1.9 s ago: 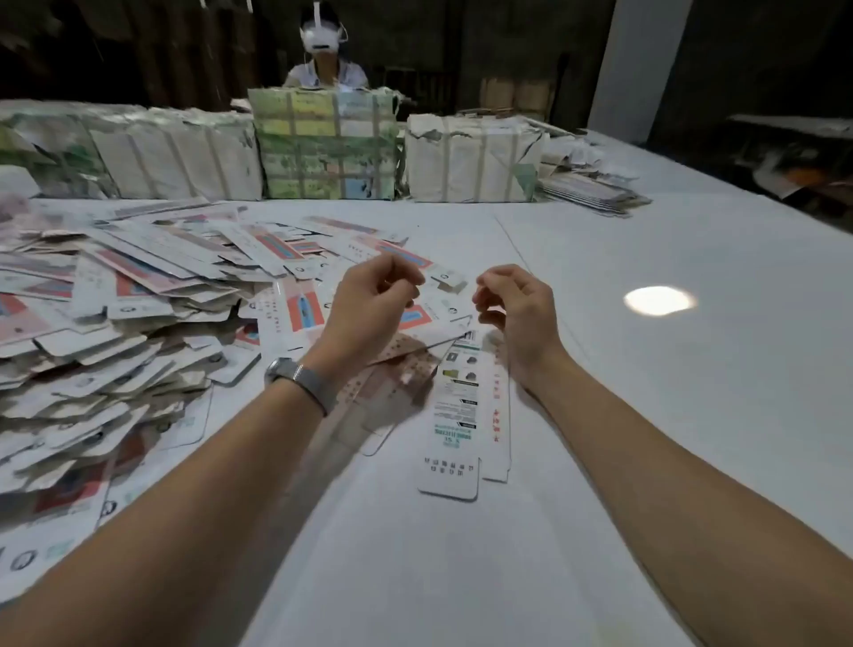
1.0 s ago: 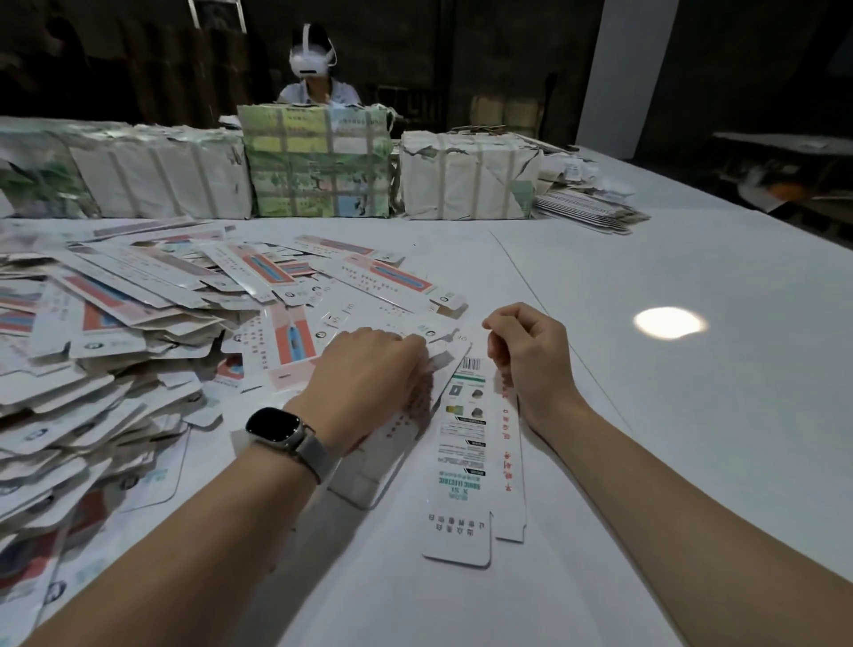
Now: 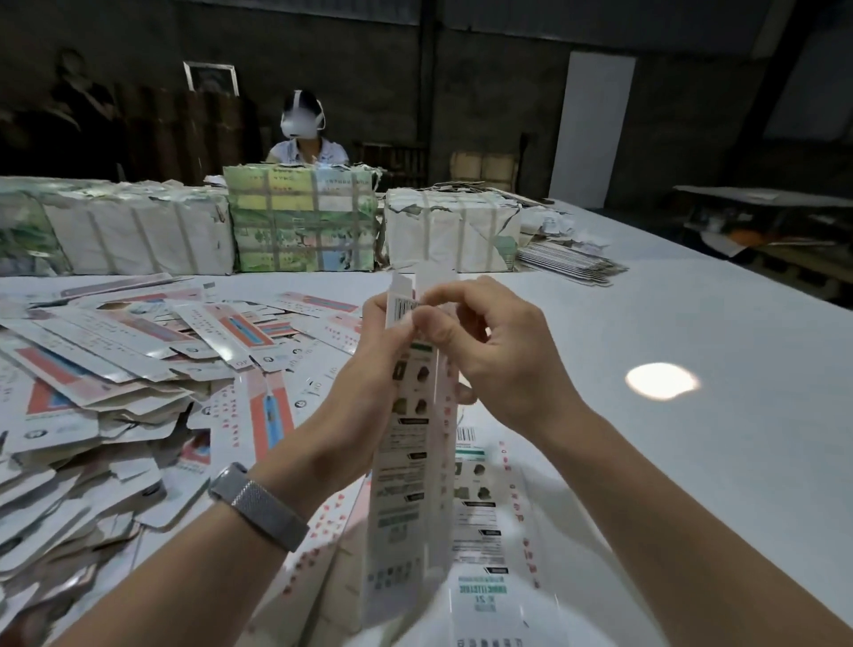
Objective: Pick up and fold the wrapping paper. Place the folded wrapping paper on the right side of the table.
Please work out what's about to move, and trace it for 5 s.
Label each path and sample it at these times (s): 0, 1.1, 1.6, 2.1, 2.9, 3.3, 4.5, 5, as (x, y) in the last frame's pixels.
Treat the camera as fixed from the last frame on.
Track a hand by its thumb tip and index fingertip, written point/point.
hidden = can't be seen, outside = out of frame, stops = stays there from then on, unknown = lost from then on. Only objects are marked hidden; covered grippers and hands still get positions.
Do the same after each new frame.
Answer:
white printed toothbrush carton: (411, 454) (447, 426) (451, 435) (439, 451) (433, 452) (440, 469) (551, 411) outside
left hand: (422, 310)/(437, 316) (437, 296)/(445, 272) (447, 301)/(453, 294) (432, 294)/(435, 297) (454, 301)/(450, 276) (445, 302)/(450, 304) (454, 282)/(470, 269) unknown
right hand: (416, 307)/(416, 306) (461, 277)/(464, 269) (466, 278)/(488, 231) (464, 285)/(451, 285) (469, 293)/(448, 290) (477, 300)/(453, 304) (439, 327)/(464, 238) (709, 391)/(711, 385)

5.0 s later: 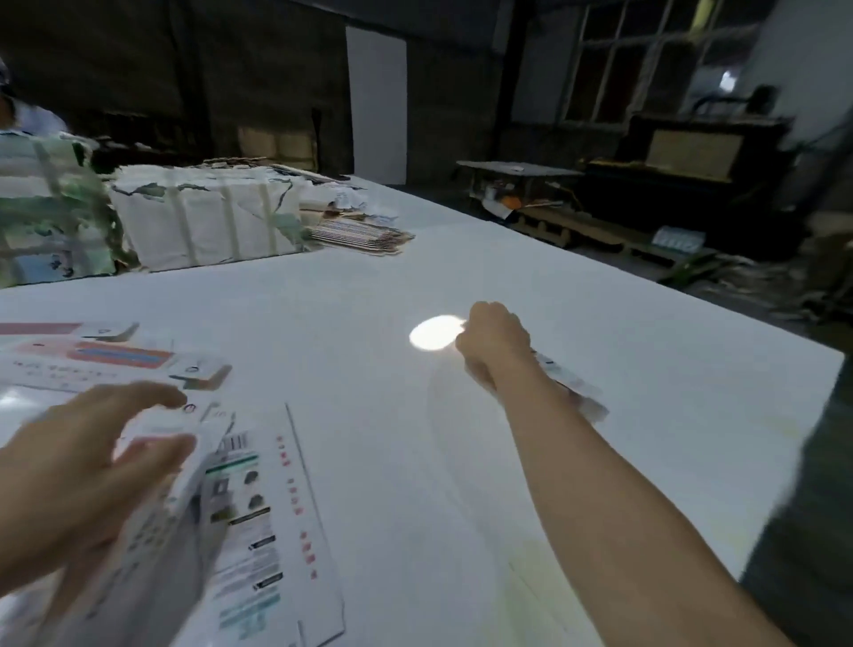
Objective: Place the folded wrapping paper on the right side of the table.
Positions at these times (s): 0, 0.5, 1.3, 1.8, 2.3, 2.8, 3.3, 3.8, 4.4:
white printed toothbrush carton: (557, 378) (494, 354) stops
white printed toothbrush carton: (147, 527) (157, 487) (107, 402) (131, 445) (107, 498) (113, 562) (138, 490) (136, 512) (152, 520)
right hand: (465, 331)/(466, 326) (377, 301)/(363, 289) (148, 257)/(165, 228) (136, 297)/(112, 226) (54, 350)/(135, 326) (99, 375)/(174, 383) (93, 313)/(149, 272) (119, 327)/(118, 316) (121, 347)/(155, 265)

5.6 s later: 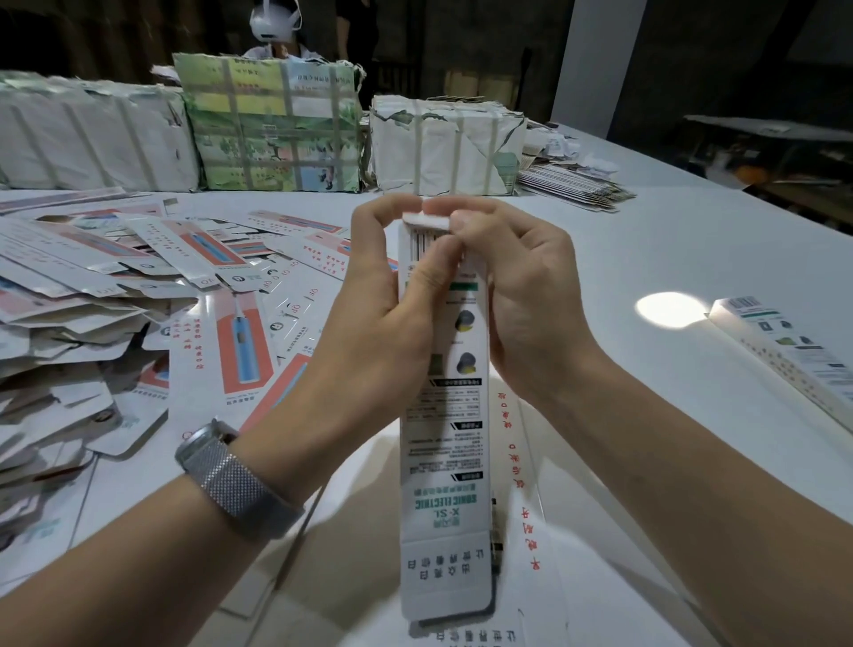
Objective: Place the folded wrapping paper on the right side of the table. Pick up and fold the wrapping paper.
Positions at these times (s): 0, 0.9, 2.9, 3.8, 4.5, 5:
white printed toothbrush carton: (446, 414) (439, 427) (817, 380) stops
white printed toothbrush carton: (514, 514) (514, 514) (543, 521) (463, 501) (458, 243) (459, 318)
left hand: (451, 235)/(434, 206) (429, 233)/(421, 237) (552, 480)/(470, 388) (498, 440)/(471, 299) (468, 261)/(511, 190) (462, 188)/(537, 280)
right hand: (460, 218)/(430, 218) (458, 215)/(428, 230) (648, 277)/(633, 252) (468, 255)/(453, 244) (480, 137)/(478, 55) (477, 142)/(507, 179)

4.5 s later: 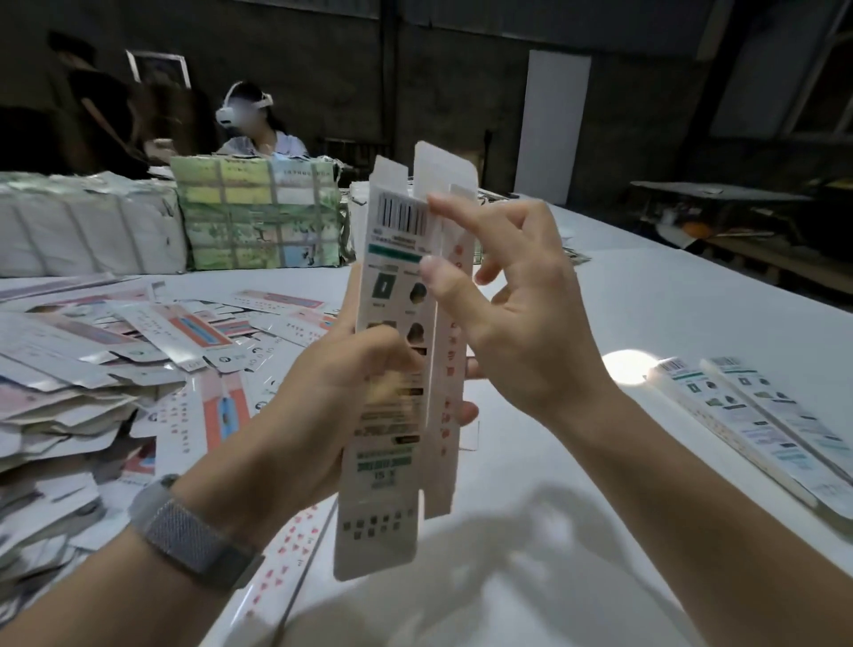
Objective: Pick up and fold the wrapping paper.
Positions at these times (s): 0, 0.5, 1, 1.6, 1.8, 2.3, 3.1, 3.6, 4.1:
white printed toothbrush carton: (404, 374) (404, 428) (431, 431) (418, 424) (406, 440) (409, 451) (415, 464) stops
left hand: (428, 354)/(459, 297) (417, 303)/(491, 360) (423, 301)/(490, 380) (410, 283)/(388, 191) (390, 298)/(406, 250) (383, 288)/(407, 286) (393, 292)/(416, 273) (403, 292)/(413, 268) (414, 300)/(419, 254)
right hand: (433, 254)/(428, 193) (429, 263)/(458, 282) (459, 251)/(464, 300) (414, 274)/(417, 227) (408, 288)/(404, 271) (400, 297)/(408, 292) (410, 319)/(418, 268) (442, 272)/(408, 276) (436, 276)/(409, 271)

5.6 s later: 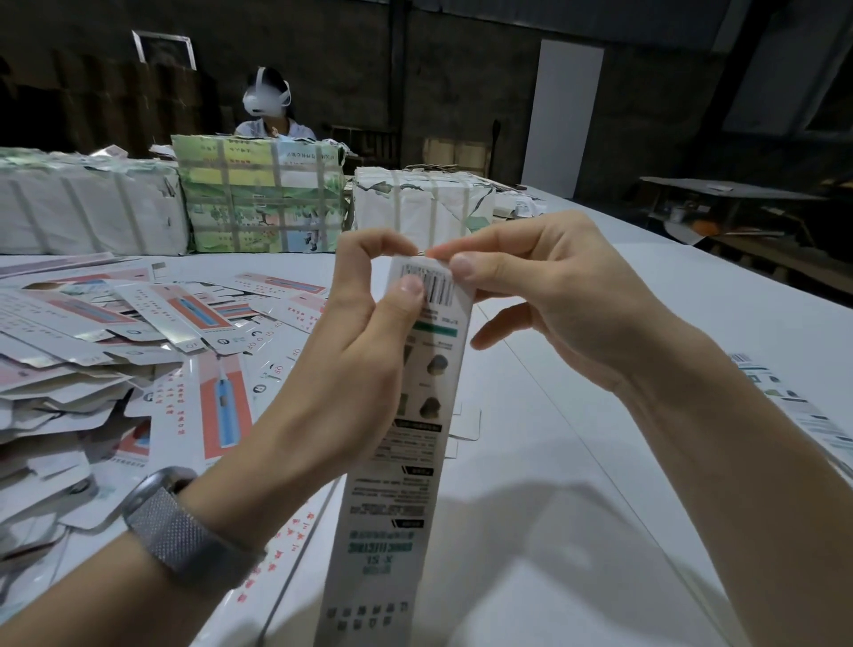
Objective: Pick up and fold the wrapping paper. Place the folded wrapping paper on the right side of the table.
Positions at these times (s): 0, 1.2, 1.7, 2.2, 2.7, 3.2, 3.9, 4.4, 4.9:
white printed toothbrush carton: (403, 454) (459, 419) (592, 411) (746, 416) stops
white printed toothbrush carton: hidden (390, 421) (390, 421) (390, 421) (425, 419) (428, 367) (443, 340) (397, 407) (423, 405)
left hand: (409, 270)/(420, 259) (405, 257)/(420, 291) (413, 292)/(425, 284) (418, 464)/(446, 405) (416, 456)/(432, 431) (396, 390)/(417, 374) (384, 244)/(396, 240) (373, 249)/(469, 287) (415, 297)/(434, 266)
right hand: (453, 260)/(434, 271) (379, 314)/(422, 209) (536, 370)/(539, 359) (622, 341)/(614, 325) (453, 310)/(443, 313) (468, 268)/(452, 263) (470, 205)/(459, 165) (418, 266)/(415, 203) (420, 271)/(414, 214)

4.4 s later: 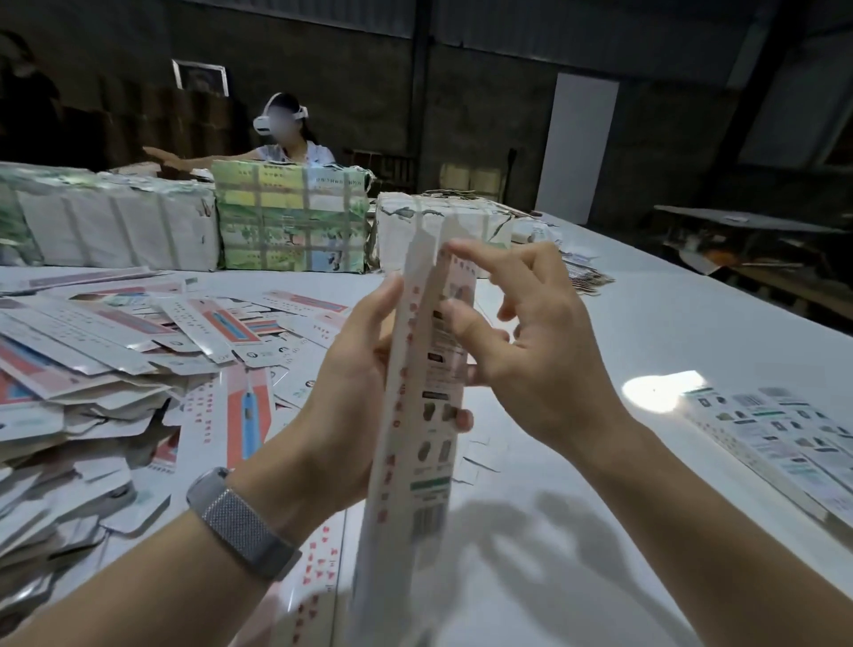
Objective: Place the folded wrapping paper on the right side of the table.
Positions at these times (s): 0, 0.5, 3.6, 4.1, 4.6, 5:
white printed toothbrush carton: (420, 427) (444, 426) (472, 456) (463, 453) (458, 459) (459, 465)
left hand: (412, 279)/(498, 316) (446, 323)/(464, 294) unknown
right hand: (451, 295)/(448, 236) (451, 299)/(448, 246) (487, 287)/(502, 275) unknown

